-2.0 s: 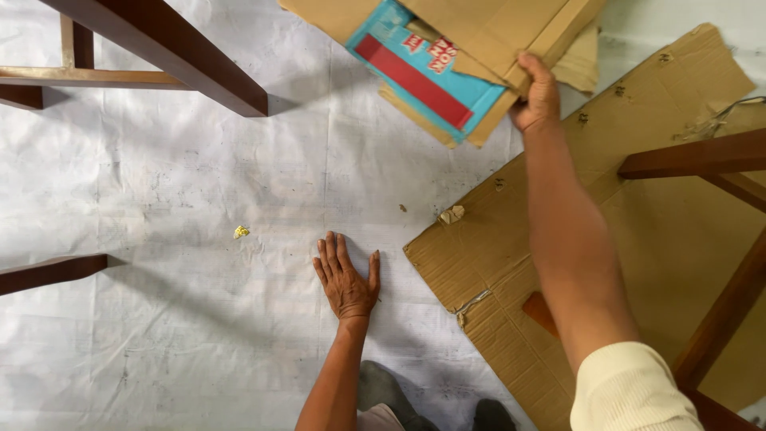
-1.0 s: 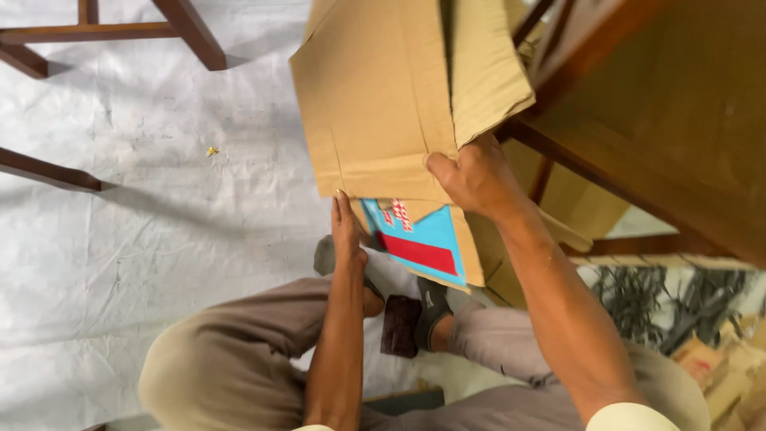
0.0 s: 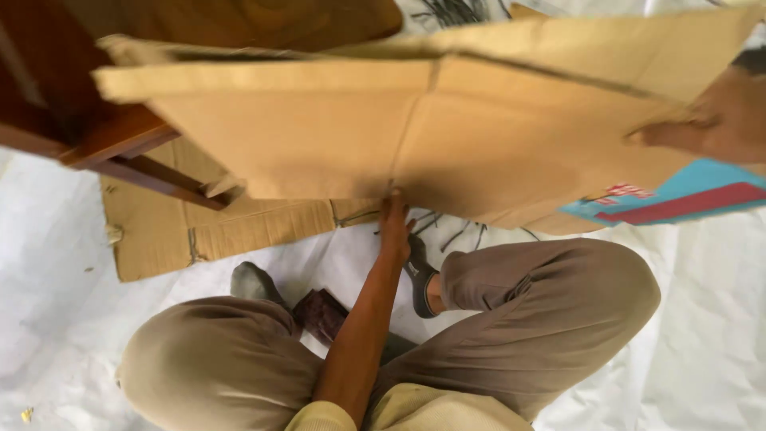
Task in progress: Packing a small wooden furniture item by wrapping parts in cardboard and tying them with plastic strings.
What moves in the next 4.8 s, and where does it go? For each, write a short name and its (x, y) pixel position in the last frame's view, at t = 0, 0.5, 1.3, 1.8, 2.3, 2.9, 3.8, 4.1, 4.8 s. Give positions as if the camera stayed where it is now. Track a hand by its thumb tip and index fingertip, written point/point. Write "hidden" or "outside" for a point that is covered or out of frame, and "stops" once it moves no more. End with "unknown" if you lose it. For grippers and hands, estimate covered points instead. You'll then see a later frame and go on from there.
flattened cardboard box with blue and red print: (443, 138) (545, 152) (652, 167) (683, 143) (663, 164) (650, 145) stops
folded light brown cardboard piece: (622, 50) (620, 58) (617, 71) (617, 71) (617, 71) (617, 71) (608, 60) (597, 48) (507, 49)
left hand: (395, 196)/(391, 190) (442, 200)/(435, 191) (425, 211)/(424, 209) (481, 204)/(477, 186) (442, 212)/(437, 203) (434, 210)/(429, 202) (426, 214)/(424, 207) (425, 214)/(422, 207) (411, 211)/(407, 203)

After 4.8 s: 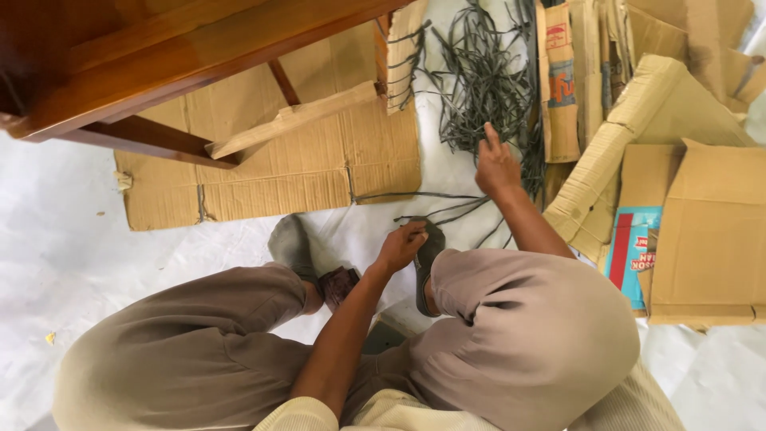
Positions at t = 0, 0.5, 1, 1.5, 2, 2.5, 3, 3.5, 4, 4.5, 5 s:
dark plastic string: hidden (479, 111) (455, 125) (480, 66) (395, 126) (378, 142) (361, 140) (361, 113) (353, 73) (361, 86) (367, 97)
left hand: (424, 235)/(422, 223) (419, 192)/(419, 181) (402, 139)/(411, 125) (344, 90)/(339, 74) (343, 99)/(340, 68) (360, 93)/(349, 83) (358, 71)/(355, 78) (352, 64)/(337, 64) (351, 67)/(347, 65) (356, 75)/(349, 81) (346, 65)/(353, 70)
right hand: (488, 162)/(483, 150) (486, 107)/(484, 102) (491, 85)/(483, 79) (513, 68)/(494, 60) (398, 120)/(398, 111) (367, 93)/(366, 90) (372, 86)/(373, 92) (360, 105)/(357, 108) (351, 53)/(353, 66) (352, 42)/(355, 47) (373, 104)/(373, 101)

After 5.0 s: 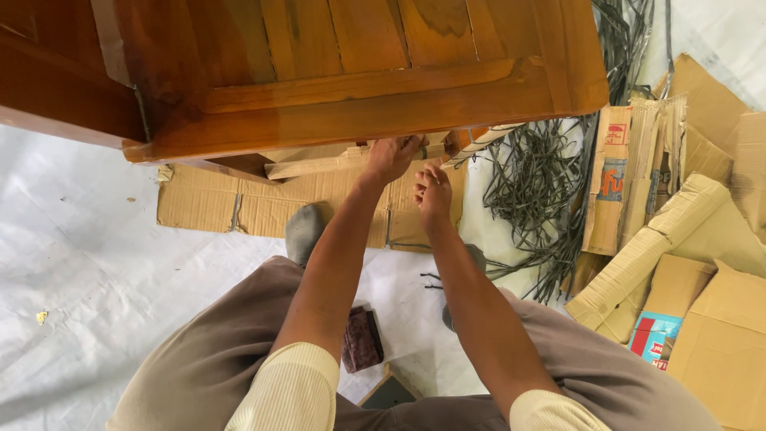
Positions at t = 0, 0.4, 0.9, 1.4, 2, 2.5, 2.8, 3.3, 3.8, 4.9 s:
left hand: (419, 135)/(422, 139) (421, 132)/(421, 138) (418, 133)/(419, 140) (419, 136)/(419, 136) (420, 149)/(426, 138) (421, 148)/(421, 143) (424, 154)/(423, 148) (425, 157)/(423, 152) (421, 150)/(420, 146) (419, 150)/(421, 144)
right hand: (427, 170)/(428, 166) (413, 162)/(418, 160) (418, 167)/(419, 172) (419, 169)/(421, 165) (427, 152)/(423, 153) (431, 164)/(424, 161) (421, 168)/(422, 164) (428, 160)/(430, 156) stops

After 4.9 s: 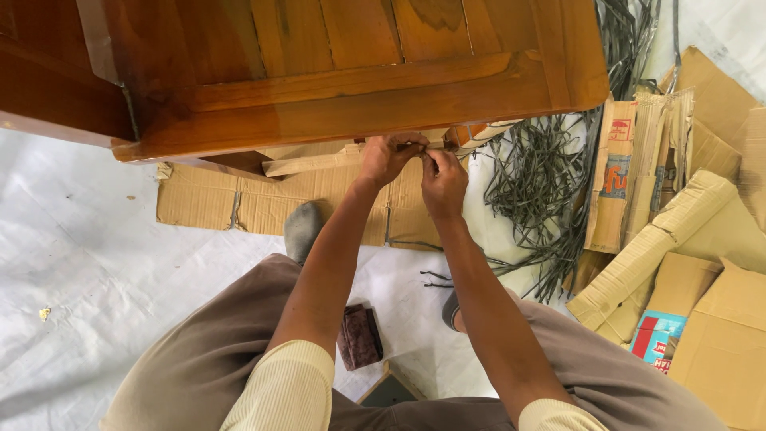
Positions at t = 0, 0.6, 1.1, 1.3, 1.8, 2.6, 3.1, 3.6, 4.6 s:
left hand: (421, 147)/(423, 140) (419, 132)/(419, 133) (431, 154)/(426, 151) (428, 152)/(425, 146) (429, 152)/(426, 150) (417, 129)/(413, 130) (413, 129)/(411, 128) (418, 130)/(415, 127) (417, 149)/(419, 144)
right hand: (425, 154)/(428, 152) (440, 153)/(437, 155) (437, 156)/(434, 155) (435, 154)/(430, 154) (436, 153)/(431, 156) (427, 161)/(425, 164) (426, 165)/(424, 171) (436, 159)/(433, 160) (425, 151)/(424, 150)

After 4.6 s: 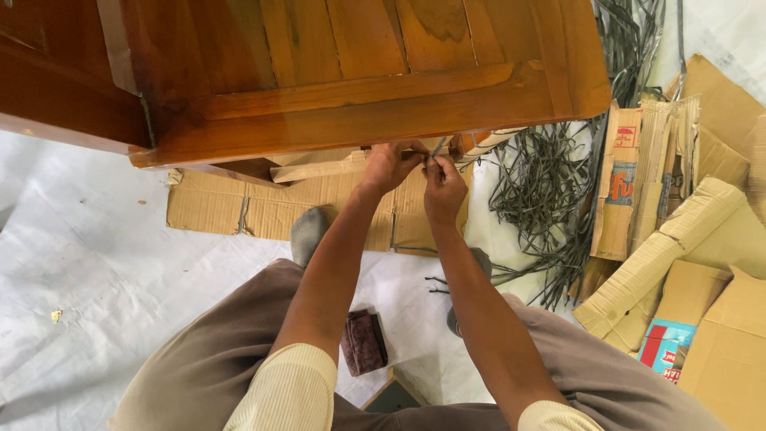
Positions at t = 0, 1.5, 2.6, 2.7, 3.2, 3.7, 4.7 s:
dark plastic string: (433, 151) (429, 152) (424, 158) (424, 160) (420, 161) (419, 165) (418, 146)
left hand: (422, 157)/(424, 152) (420, 153)/(417, 143) (422, 149)/(416, 148) (423, 150)/(417, 148) (421, 144)/(414, 142) (425, 156)/(417, 147) (424, 150)/(416, 133)
right hand: (431, 159)/(429, 158) (427, 162)/(428, 158) (424, 167)/(421, 165) (424, 170)/(421, 172) (418, 179)/(418, 185) (415, 185)/(415, 189) (505, 217)/(509, 209)

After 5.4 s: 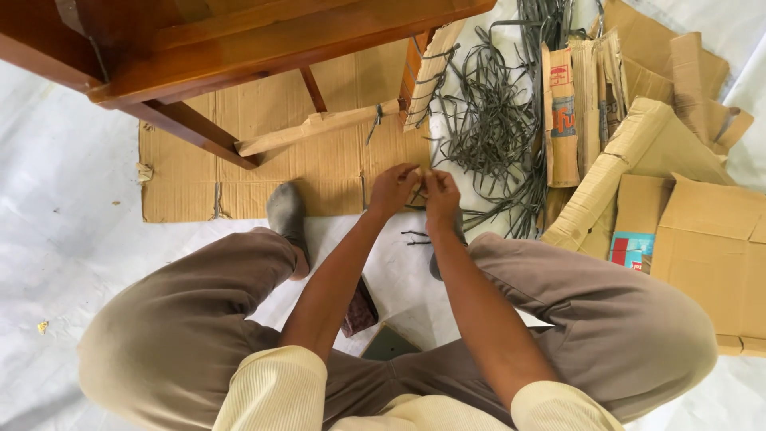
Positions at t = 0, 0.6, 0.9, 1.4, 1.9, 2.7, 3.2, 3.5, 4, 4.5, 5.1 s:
dark plastic string: (424, 177) (422, 171) (423, 177) (443, 162) (409, 167) (403, 184) (388, 180) (387, 178) (382, 177) (382, 166) (381, 165)
left hand: (416, 171)/(415, 166) (416, 184)/(414, 180) (418, 189)/(416, 185) (437, 175)/(416, 151) (403, 141)/(416, 145) (400, 165)/(404, 170) (376, 161)/(379, 164) (367, 171)/(369, 173) (363, 161)/(360, 171) (361, 130)/(367, 135) (358, 128)/(361, 130)
right hand: (429, 173)/(428, 175) (429, 177)/(416, 187) (427, 180)/(421, 186) (475, 139)/(473, 138) (417, 180)/(413, 170) (401, 179)/(398, 173) (404, 182)/(407, 181) (402, 182)/(406, 177) (397, 188)/(398, 189) (395, 181)/(395, 187) (392, 182)/(394, 186)

